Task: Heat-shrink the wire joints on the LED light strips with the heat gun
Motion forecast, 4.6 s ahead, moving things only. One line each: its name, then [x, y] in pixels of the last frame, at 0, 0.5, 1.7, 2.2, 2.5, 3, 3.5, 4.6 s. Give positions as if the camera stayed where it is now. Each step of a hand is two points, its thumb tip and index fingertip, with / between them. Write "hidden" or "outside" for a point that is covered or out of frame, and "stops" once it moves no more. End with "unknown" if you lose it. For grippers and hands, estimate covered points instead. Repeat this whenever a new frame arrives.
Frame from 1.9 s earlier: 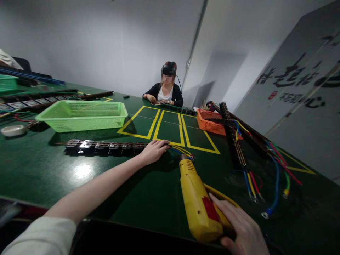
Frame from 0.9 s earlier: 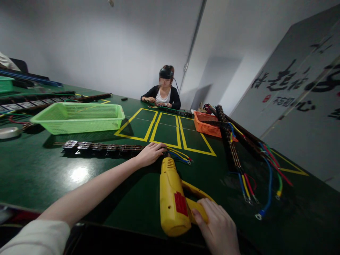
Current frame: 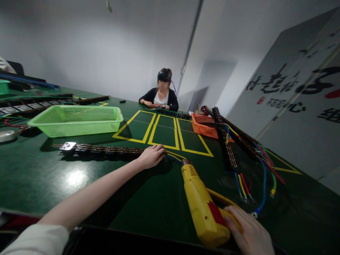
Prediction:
yellow heat gun: [202, 205] [192, 203] [175, 196] [194, 199] [183, 197] [168, 193] [186, 197] [174, 195]
right hand: [225, 216]/[223, 210] [207, 228]/[207, 206] [190, 217]/[195, 201] [211, 227]/[216, 206] [199, 224]/[205, 205] [181, 217]/[188, 200] [200, 221]/[207, 204] [188, 218]/[195, 201]

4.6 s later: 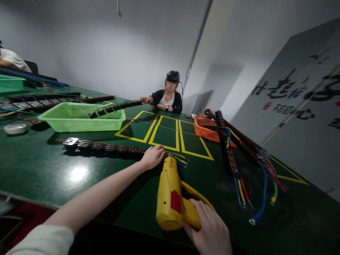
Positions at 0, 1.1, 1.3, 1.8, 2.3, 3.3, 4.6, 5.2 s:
yellow heat gun: [171, 194] [169, 192] [167, 191] [183, 196] [187, 199] [182, 196] [169, 193] [165, 193]
right hand: [182, 218]/[190, 202] [183, 217]/[186, 202] [176, 216]/[183, 200] [198, 220]/[200, 205] [199, 223]/[207, 208] [194, 218]/[201, 204] [180, 219]/[189, 201] [176, 219]/[184, 201]

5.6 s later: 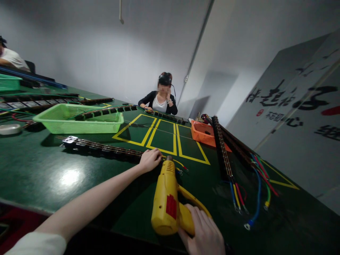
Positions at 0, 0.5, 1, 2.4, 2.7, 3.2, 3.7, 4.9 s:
yellow heat gun: [167, 198] [183, 201] [168, 195] [180, 198] [165, 191] [166, 191] [183, 195] [150, 208]
left hand: [161, 156]/[161, 157] [162, 157]/[161, 158] [162, 159]/[161, 158] [163, 159]/[165, 158] [162, 159]/[165, 158] [162, 159]/[164, 158] [162, 159]/[165, 155] [146, 139]/[145, 142]
right hand: [178, 225]/[186, 206] [196, 225]/[203, 211] [179, 219]/[187, 204] [191, 224]/[199, 207] [175, 215]/[184, 200] [176, 216]/[185, 200] [193, 223]/[202, 207] [165, 247]/[167, 217]

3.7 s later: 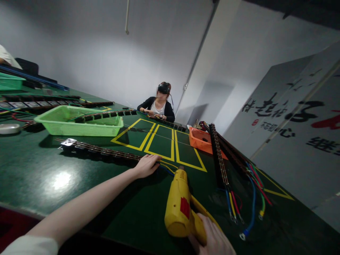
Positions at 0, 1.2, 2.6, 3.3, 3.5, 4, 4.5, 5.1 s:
yellow heat gun: [179, 203] [145, 215] [153, 179] [153, 179] [153, 179] [153, 179] [148, 209] [183, 227]
black LED strip with yellow, blue and red leads: [109, 153] [108, 153] [189, 125] [201, 138] [200, 137] [203, 140] stops
black LED strip with long green wire: [106, 115] [106, 115] [106, 115] [108, 113] [108, 112] [123, 122] [120, 154] [118, 153]
left hand: [159, 164]/[162, 161] [145, 143]/[143, 147] [109, 119]/[104, 113] unknown
right hand: [188, 231]/[197, 215] outside/[162, 224] [206, 134]/[212, 128] [205, 141]/[212, 144] [204, 138]/[212, 140] [177, 160]/[178, 160] [160, 187]/[156, 194] [186, 195]/[187, 216]

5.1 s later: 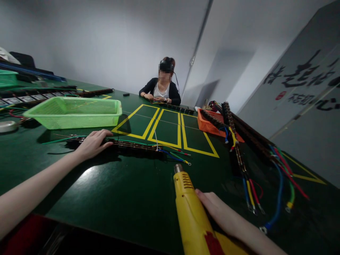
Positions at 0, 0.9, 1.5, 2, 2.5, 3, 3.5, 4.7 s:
yellow heat gun: [193, 220] [165, 198] [176, 202] [188, 205] [159, 197] [162, 197] [178, 202] [163, 192]
black LED strip with long green wire: [117, 145] [108, 148] [106, 147] stops
left hand: [113, 143]/[113, 137] [157, 152]/[161, 150] [159, 151]/[158, 149] [158, 150]/[159, 149] [156, 151]/[159, 150] [156, 151]/[158, 151] [157, 151]/[158, 151] [154, 150]/[155, 147]
right hand: [196, 190]/[198, 212] [168, 171]/[167, 185] [181, 178]/[182, 195] [191, 178]/[191, 197] [163, 173]/[166, 189] [173, 186]/[170, 191] [190, 198]/[181, 194] [176, 189]/[170, 185]

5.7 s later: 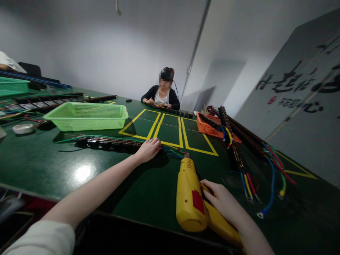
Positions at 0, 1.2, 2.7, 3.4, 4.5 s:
yellow heat gun: [190, 195] [161, 186] [168, 192] [186, 198] [169, 194]
right hand: [202, 189]/[196, 187] [177, 179]/[172, 178] [182, 183]/[177, 184] [197, 188]/[191, 188] [171, 230]/[180, 183]

